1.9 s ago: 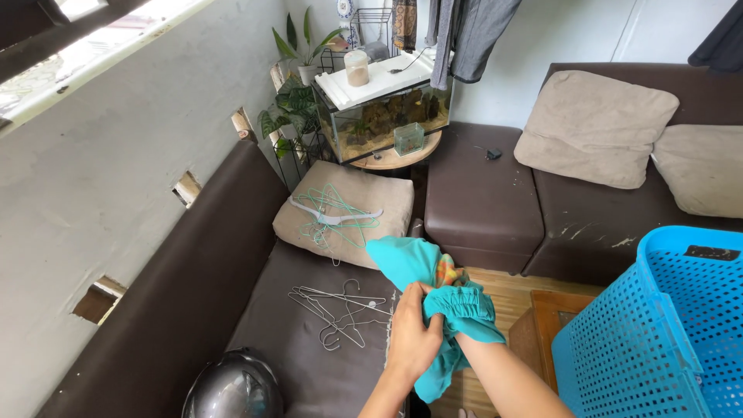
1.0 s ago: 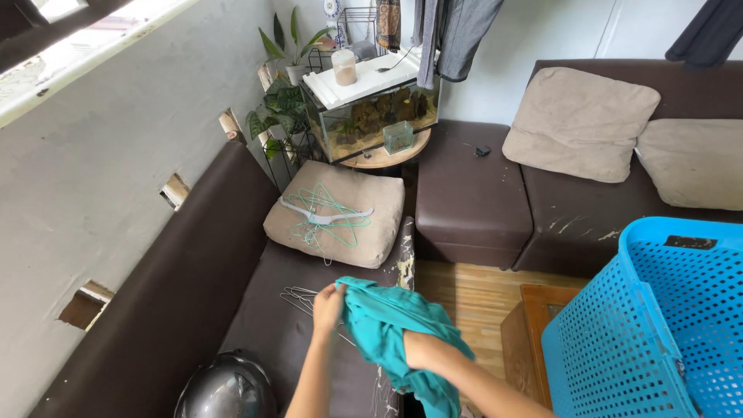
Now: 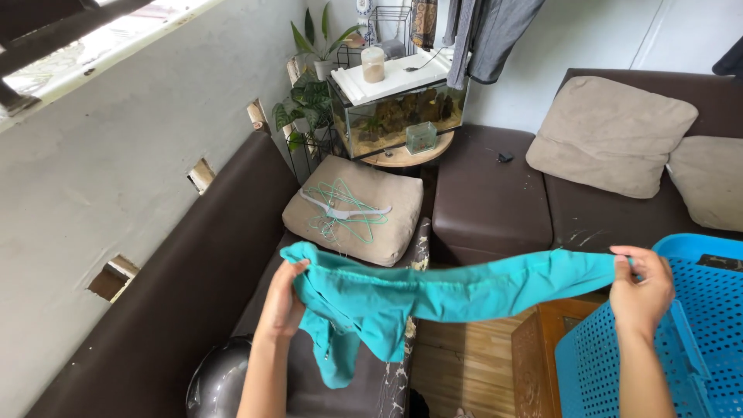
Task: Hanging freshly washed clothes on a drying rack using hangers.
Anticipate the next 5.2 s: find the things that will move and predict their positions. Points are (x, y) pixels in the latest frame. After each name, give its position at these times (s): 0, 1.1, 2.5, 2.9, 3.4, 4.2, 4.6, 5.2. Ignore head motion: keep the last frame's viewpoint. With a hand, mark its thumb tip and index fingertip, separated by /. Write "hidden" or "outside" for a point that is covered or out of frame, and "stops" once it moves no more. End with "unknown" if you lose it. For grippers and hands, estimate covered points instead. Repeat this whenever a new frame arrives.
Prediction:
teal pants: (401, 296) (443, 323) (483, 279) (522, 163) (482, 262) (473, 305) (472, 217) (494, 162)
left hand: (300, 258)/(309, 258) (391, 308)/(399, 297) (406, 262)/(405, 247) (457, 240)/(474, 199) (418, 228)/(438, 221) (409, 289)/(415, 289) (410, 207)/(418, 211) (474, 191)/(462, 165)
right hand: (614, 258)/(613, 251) (469, 261)/(480, 264) (549, 247)/(532, 235) (592, 204)/(575, 177) (548, 232)/(529, 231) (539, 292)/(522, 293) (520, 214)/(514, 199) (528, 135)/(531, 133)

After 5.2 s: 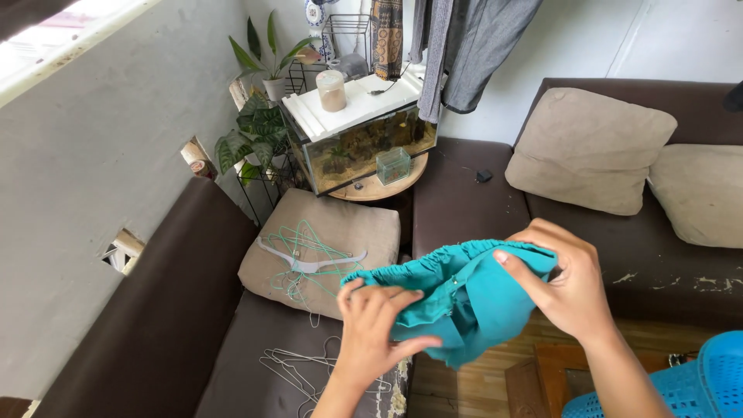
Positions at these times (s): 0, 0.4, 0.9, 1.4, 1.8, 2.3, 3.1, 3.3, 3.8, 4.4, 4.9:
teal pants: (455, 296) (446, 350) (442, 348) (489, 403) outside outside outside (421, 401) (399, 349) (366, 299) (277, 321)
left hand: (431, 334)/(412, 296) (412, 300)/(414, 299) (455, 318)/(439, 315) (474, 323)/(477, 341) (507, 344)/(518, 363) (529, 362)/(535, 373) (447, 361)/(444, 358) (421, 360)/(416, 357) (323, 359)/(296, 338) (295, 310)/(279, 298) (252, 347)/(237, 348)
right hand: (498, 260)/(503, 255) (497, 299)/(458, 279) (473, 336)/(472, 321) (503, 364)/(505, 345) (546, 386)/(559, 373) (563, 398)/(572, 384) (468, 373)/(477, 356) (449, 361)/(456, 347) (453, 307)/(459, 295) (425, 260)/(414, 242) (382, 325)/(376, 324)

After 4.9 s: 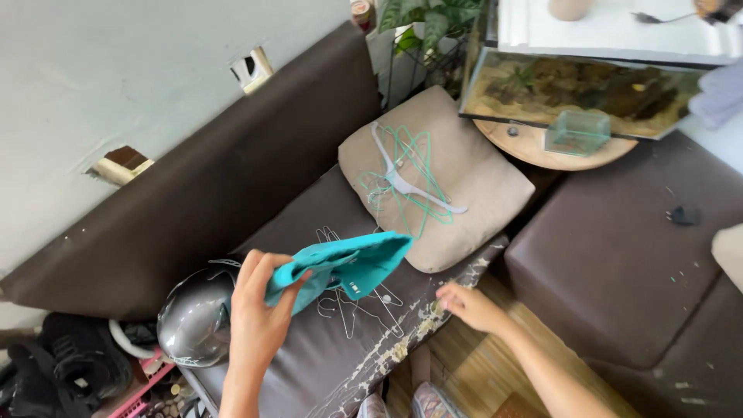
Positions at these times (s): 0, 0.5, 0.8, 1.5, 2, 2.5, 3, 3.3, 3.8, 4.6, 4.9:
teal pants: (342, 265) (333, 261) (335, 267) (347, 274) (344, 281) (345, 287) (322, 303) (304, 314) (241, 319) (331, 380) (417, 379)
green wire hanger with white tag: (416, 180) (416, 180) (412, 186) (420, 176) (427, 176) (412, 137) (422, 132) (399, 141) (343, 172) (475, 177) outside
left hand: (306, 275)/(292, 266) (303, 287)/(293, 280) (320, 291)/(310, 287) (341, 303)/(327, 301) (345, 305)/(331, 303) (335, 305)/(324, 303) (307, 309)/(296, 306) (286, 314)/(278, 309) (222, 282)/(204, 281) (341, 248)/(325, 240) (441, 215)/(431, 200)
right hand: (444, 303)/(439, 297) (433, 251)/(427, 245) (421, 233)/(416, 226) (419, 238)/(420, 225) (430, 206)/(431, 206) (435, 183)/(430, 172) (389, 185)/(389, 184) (368, 201)/(373, 201) (395, 265)/(379, 257) (654, 195)/(600, 188) outside

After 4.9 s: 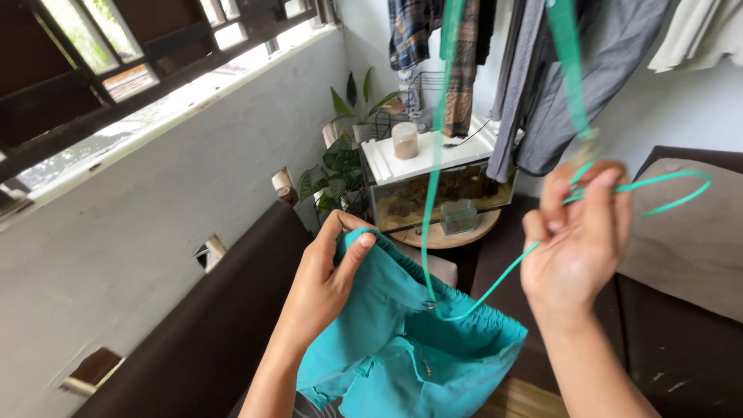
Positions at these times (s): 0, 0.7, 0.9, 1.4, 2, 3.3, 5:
teal pants: (401, 343) (480, 249) (490, 248) (534, 240) (512, 209) (646, 95) hidden
green wire hanger with white tag: (505, 174) (515, 192) (516, 195) (541, 195) (511, 140) outside hidden
black T-shirt: hidden (537, 13) (537, 13) (537, 13) (537, 13) (537, 13) outside
left hand: (372, 235)/(367, 236) (420, 170)/(410, 180) (427, 172)/(418, 183) (483, 180)/(471, 171) (460, 142)/(458, 150) outside outside
right hand: (604, 176)/(578, 189) (555, 196)/(555, 196) (552, 200)/(552, 201) (538, 173)/(540, 174) (575, 161)/(560, 147) outside unknown

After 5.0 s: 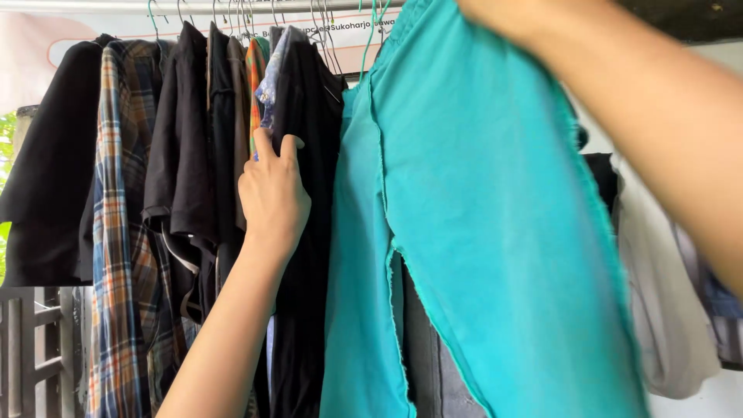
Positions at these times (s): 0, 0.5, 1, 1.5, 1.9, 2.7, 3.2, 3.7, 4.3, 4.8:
teal pants: hidden hidden (426, 212) (425, 210) (425, 208) (401, 208) (366, 205) (365, 216) (327, 208) (325, 221)
green wire hanger with white tag: hidden hidden (372, 57) (390, 50) (401, 62) (350, 55) (319, 55) (307, 61) (310, 46) (310, 46)
black T-shirt: (311, 232) (341, 257) (354, 233) (336, 180) (318, 203) (287, 215) (261, 203) (248, 204) (230, 187) (250, 208)
blue floral garment: (272, 87) (307, 113) (307, 113) (280, 158) (230, 155) (179, 151) (212, 134) stops
orange and green plaid garment: (255, 99) (255, 99) (255, 99) (269, 230) (223, 254) (168, 266) (195, 224) stops
gray jeans: (430, 366) (430, 366) (430, 366) (430, 366) (430, 366) (430, 366) (430, 366) (430, 366) (382, 225) (415, 230)
left hand: (284, 184)/(292, 147) (359, 181)/(343, 171) (355, 193)/(360, 160) (321, 198)/(317, 160) (295, 187)/(284, 151) (280, 214)/(277, 174) (295, 223)/(286, 198) (318, 221)/(310, 206) (305, 176)/(287, 153) (295, 245)/(312, 186)

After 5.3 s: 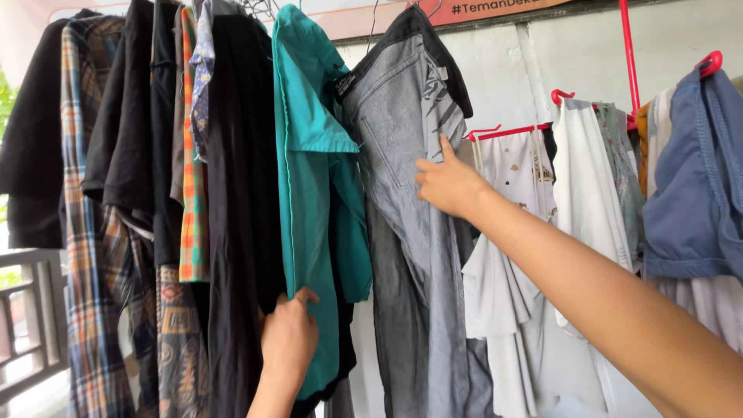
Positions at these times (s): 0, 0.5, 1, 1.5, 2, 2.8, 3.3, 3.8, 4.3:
teal pants: (313, 197) (299, 230) (311, 209) (320, 209) (299, 233) (313, 361) hidden hidden hidden
gray jeans: (412, 221) (423, 272) (424, 249) (424, 249) (424, 249) (424, 249) hidden hidden hidden
left hand: (302, 316)/(309, 296) (278, 399)/(289, 383) (297, 392)/(310, 369) (299, 398)/(315, 373) (294, 414)/(305, 385) outside unknown
right hand: (434, 196)/(434, 198) (447, 325)/(446, 316) (368, 307)/(364, 293) (379, 307)/(381, 297) (379, 374)/(379, 337) outside unknown

